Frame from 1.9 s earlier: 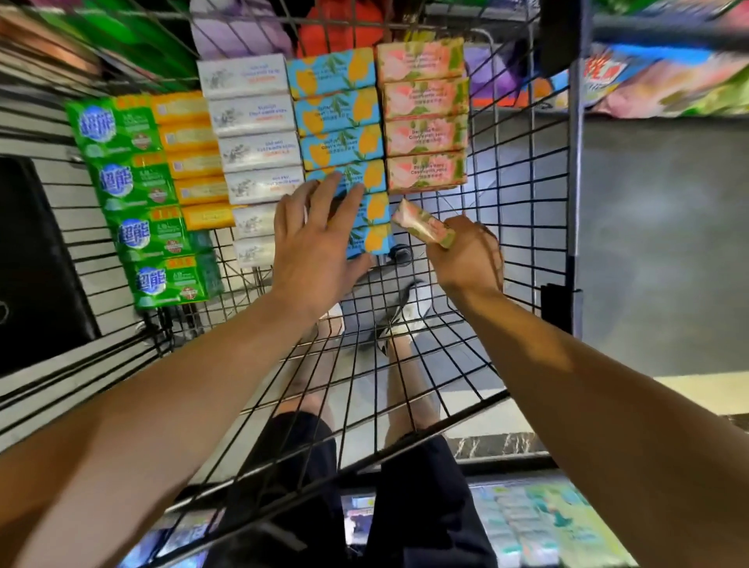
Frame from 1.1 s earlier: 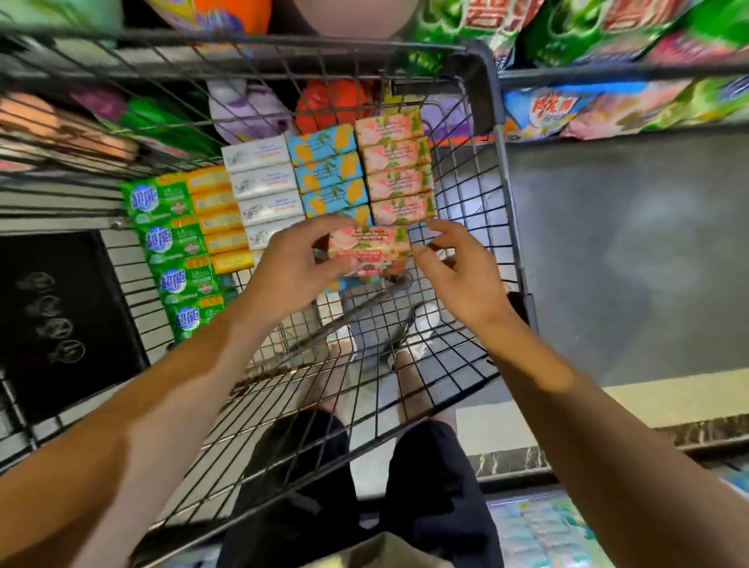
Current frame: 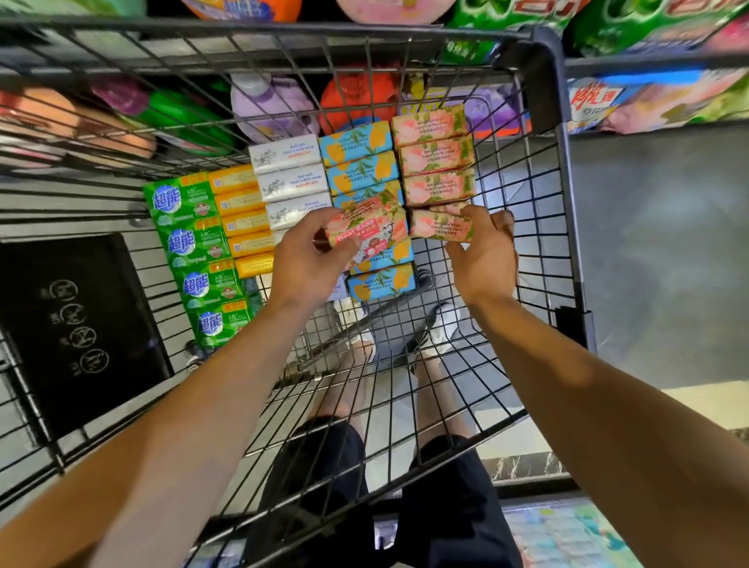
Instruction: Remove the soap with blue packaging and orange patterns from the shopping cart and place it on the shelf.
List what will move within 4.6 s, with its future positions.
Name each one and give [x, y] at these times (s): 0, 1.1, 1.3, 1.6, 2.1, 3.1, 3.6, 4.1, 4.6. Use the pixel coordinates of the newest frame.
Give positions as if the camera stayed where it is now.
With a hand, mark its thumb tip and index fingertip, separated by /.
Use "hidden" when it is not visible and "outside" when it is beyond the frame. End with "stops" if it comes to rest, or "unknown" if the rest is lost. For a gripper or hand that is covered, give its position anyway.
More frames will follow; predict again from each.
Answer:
pink goat soap box: [367, 226] outside hidden hidden hidden hidden hidden hidden hidden
pink goat soap box: [441, 226] outside hidden hidden hidden hidden hidden hidden hidden
right hand: [456, 243]/[461, 212] outside unknown

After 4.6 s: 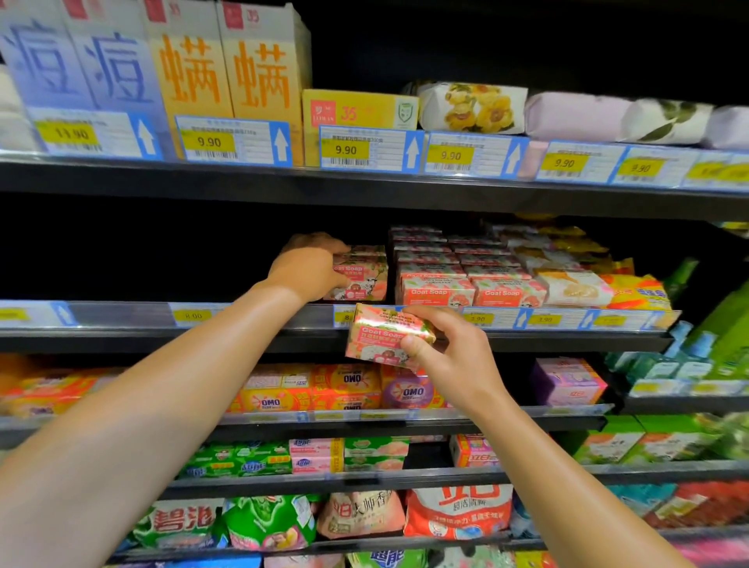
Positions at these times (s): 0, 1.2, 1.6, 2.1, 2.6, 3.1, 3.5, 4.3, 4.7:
pink goat soap box: [357, 278] hidden [369, 265] [369, 265] hidden hidden hidden hidden hidden
pink goat soap box: [389, 336] [360, 274] [354, 287] [369, 285] [370, 284] [371, 281] [370, 279] [351, 287] hidden
left hand: [348, 275]/[344, 239] [347, 283]/[344, 244] [344, 285]/[342, 253] [359, 273]/[362, 253] [365, 274]/[363, 250] [360, 273]/[361, 248] [361, 270]/[362, 245] [192, 522]/[186, 470] outside
right hand: [403, 335]/[406, 304] [393, 333]/[414, 286] [380, 385]/[392, 325] [376, 390]/[391, 327] [366, 393]/[390, 330] [369, 395]/[390, 331] [370, 395]/[389, 332] [232, 550]/[244, 475] outside

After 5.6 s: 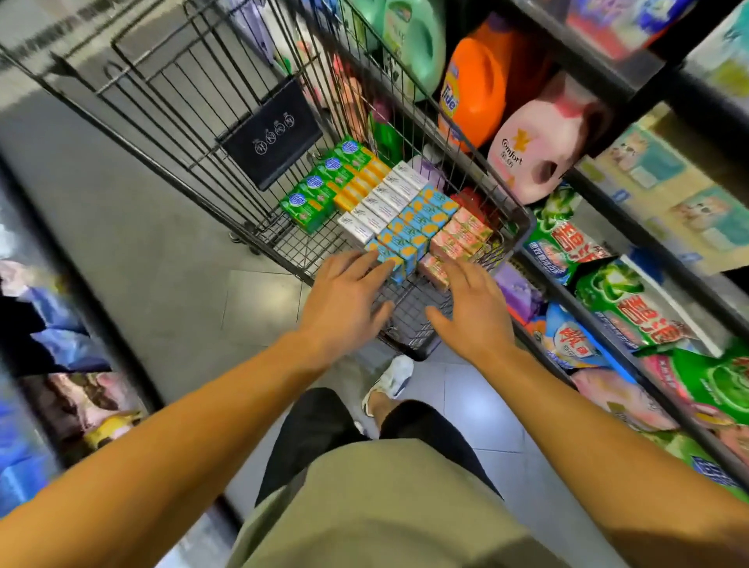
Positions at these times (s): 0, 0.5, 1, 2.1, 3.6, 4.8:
pink goat soap box: [451, 247] [451, 247] [451, 247] [409, 239] outside hidden
pink goat soap box: [461, 234] [461, 234] [461, 234] [460, 235] outside hidden
left hand: [390, 303]/[385, 265] [385, 230]/[388, 216] [388, 220]/[390, 210] [398, 219]/[408, 204] outside unknown
right hand: [428, 307]/[447, 260] [425, 265]/[445, 241] [434, 256]/[453, 245] [446, 241]/[465, 232] outside unknown

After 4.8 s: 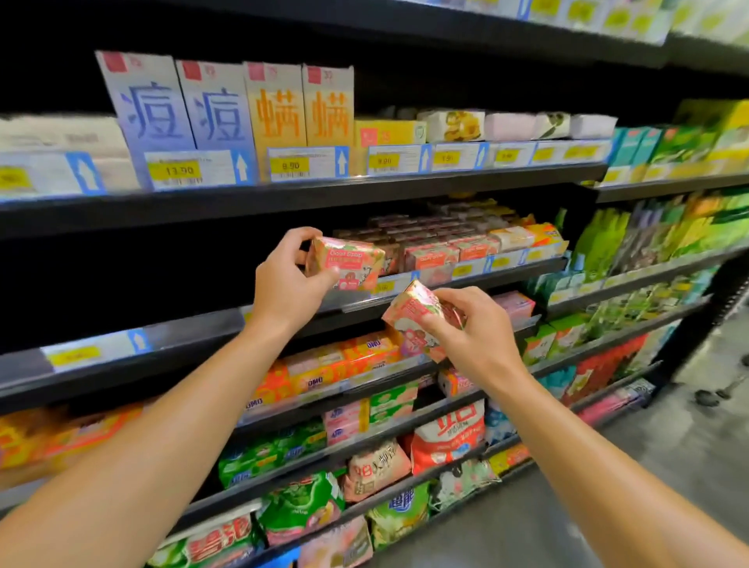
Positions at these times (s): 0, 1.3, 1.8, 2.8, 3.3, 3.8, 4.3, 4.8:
pink goat soap box: [346, 263] [386, 264] [393, 263] [423, 245] [423, 245] [423, 245] [423, 245] hidden
pink goat soap box: [421, 316] [419, 306] [418, 304] [427, 285] [382, 251] [387, 265] stops
left hand: [337, 266]/[321, 233] [368, 264]/[356, 250] [376, 261]/[369, 246] [409, 244]/[394, 235] [369, 248]/[359, 227] [368, 263]/[367, 258] [373, 276]/[363, 255] [335, 475]/[304, 447]
right hand: [422, 312]/[427, 293] [425, 298]/[420, 281] [425, 295]/[418, 278] [431, 282]/[429, 252] [428, 300]/[426, 270] [419, 319]/[416, 286] [412, 332]/[410, 296] [360, 483]/[345, 436]

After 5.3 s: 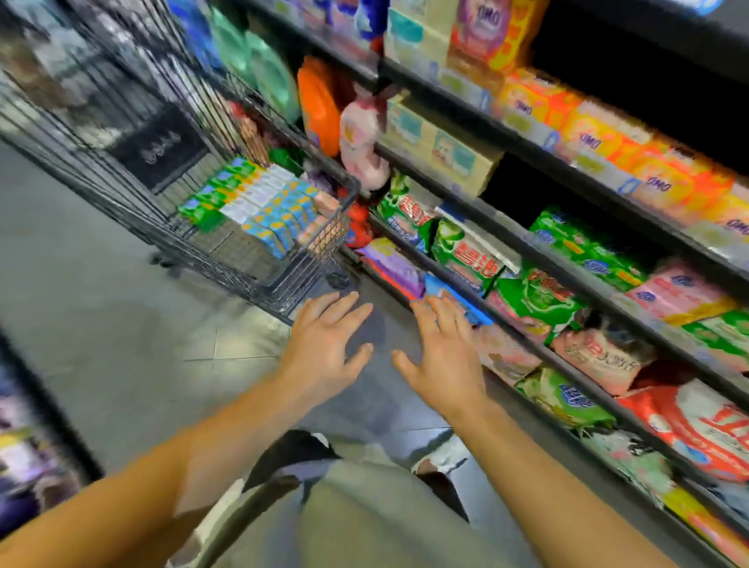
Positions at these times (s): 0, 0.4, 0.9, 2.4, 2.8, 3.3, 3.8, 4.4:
pink goat soap box: [326, 204] [326, 204] [326, 204] [327, 205] [292, 190] [274, 202] [271, 202] [267, 199]
left hand: [368, 346]/[364, 313] [247, 308]/[247, 285] [227, 221]/[228, 207] [284, 201]/[291, 201] [283, 197]/[300, 178] [268, 200]/[283, 193] [264, 196]/[271, 192] [260, 201]/[261, 192]
right hand: [395, 355]/[418, 310] [282, 315]/[303, 273] [259, 224]/[275, 194] [326, 213]/[333, 205] [297, 196]/[306, 189] [280, 204]/[296, 205] [297, 249]/[321, 244] [294, 249]/[295, 254]

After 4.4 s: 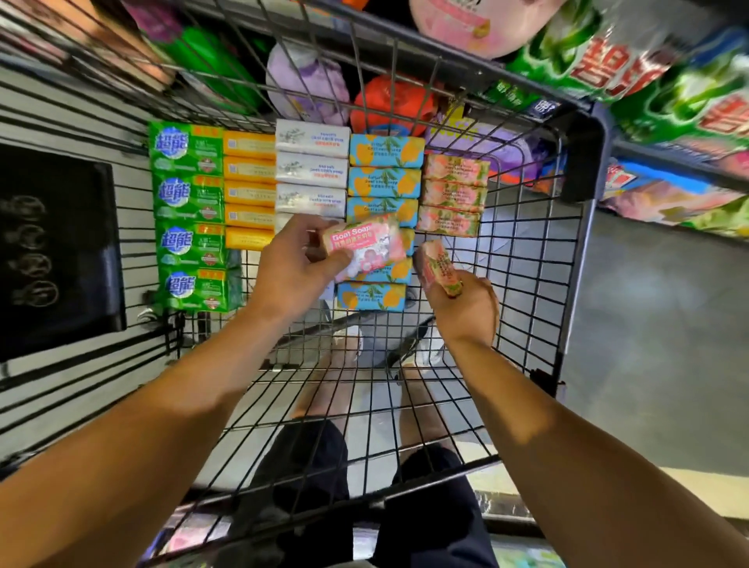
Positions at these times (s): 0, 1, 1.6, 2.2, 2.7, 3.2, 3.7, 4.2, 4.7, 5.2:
pink goat soap box: [365, 245] outside hidden hidden hidden hidden hidden hidden hidden hidden
pink goat soap box: [439, 268] outside hidden hidden hidden hidden hidden hidden hidden hidden
left hand: [345, 252]/[332, 231] outside unknown
right hand: [438, 282]/[441, 286] outside unknown

